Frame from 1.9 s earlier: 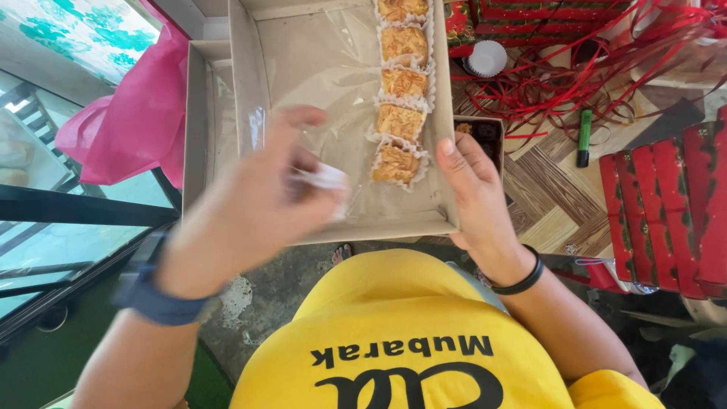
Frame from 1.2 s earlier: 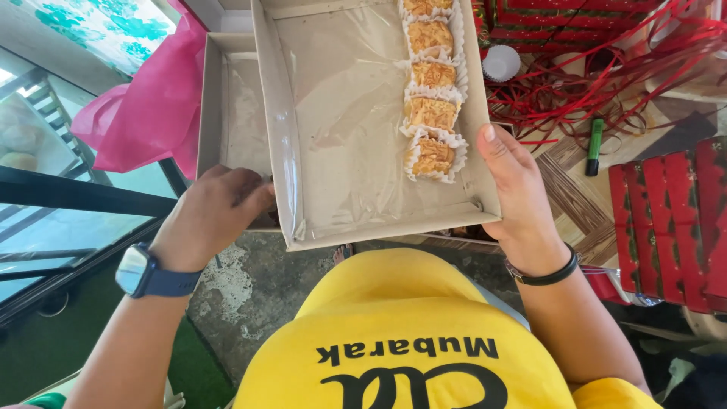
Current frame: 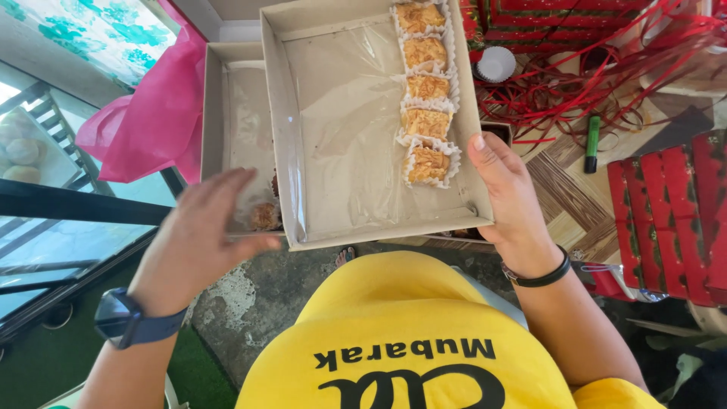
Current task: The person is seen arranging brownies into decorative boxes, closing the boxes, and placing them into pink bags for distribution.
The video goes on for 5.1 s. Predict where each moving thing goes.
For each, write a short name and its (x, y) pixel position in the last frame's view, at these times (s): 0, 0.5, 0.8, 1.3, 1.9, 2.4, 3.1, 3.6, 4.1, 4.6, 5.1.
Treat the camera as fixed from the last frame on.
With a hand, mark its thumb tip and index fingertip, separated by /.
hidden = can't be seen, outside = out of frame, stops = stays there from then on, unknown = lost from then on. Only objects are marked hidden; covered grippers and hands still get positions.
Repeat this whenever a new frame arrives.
golden pastry in paper cup: (429, 164) (438, 171) (442, 174) (421, 194) (263, 189) (255, 184) (271, 190) (266, 191) stops
golden pastry in paper cup: (426, 124) (426, 124) (426, 124) (426, 124) (426, 124) (426, 124) (426, 124) (426, 124) (426, 124) (442, 143) (233, 128)
left hand: (274, 243)/(255, 175) (418, 177)/(443, 158) (415, 182)/(433, 157) (411, 203)/(421, 181) (261, 198)/(267, 173) (264, 188)/(256, 167) (298, 246)/(271, 169) (281, 247)/(268, 163) (402, 173)/(415, 109) (418, 163)/(433, 108) (240, 145)/(222, 131)
right hand: (475, 136)/(451, 136) (475, 138)/(455, 139) (472, 138)/(457, 145) (478, 134)/(452, 137) (481, 125)/(459, 134) (482, 123)/(460, 130) (481, 125)/(459, 130) (480, 128)/(460, 134) (476, 131)/(453, 136) (471, 135)/(460, 151) (485, 126)/(457, 134)

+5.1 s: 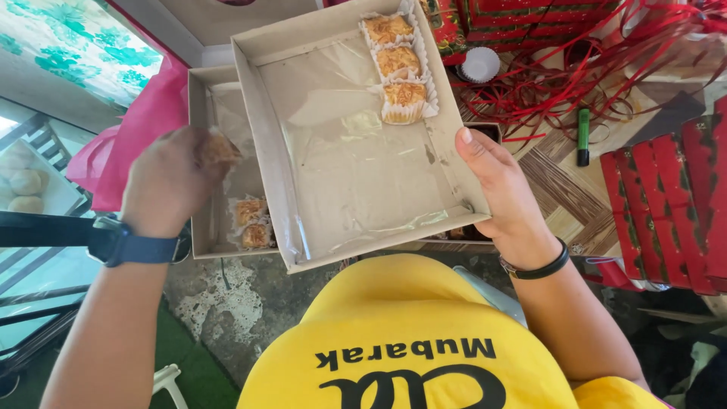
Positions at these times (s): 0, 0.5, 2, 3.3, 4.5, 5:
shallow cardboard tray: (358, 134) (357, 133) (373, 132) (353, 133) (368, 131) (367, 131)
golden pastry in paper cup: (218, 149) (252, 183) stops
golden pastry in paper cup: (404, 98) (404, 98) (221, 106) (245, 153) stops
golden pastry in paper cup: (398, 61) (398, 61) (398, 61) (403, 73) (225, 113) (244, 125)
left hand: (228, 164)/(210, 151) (242, 174)/(255, 161) (233, 132)/(215, 105) (380, 92)/(377, 97) (226, 122)/(217, 86) (231, 110)/(234, 85)
right hand: (461, 131)/(437, 140) (457, 130)/(438, 139) (469, 129)/(454, 136) (446, 149)/(442, 168) (470, 142)/(452, 150) (468, 140)/(453, 152)

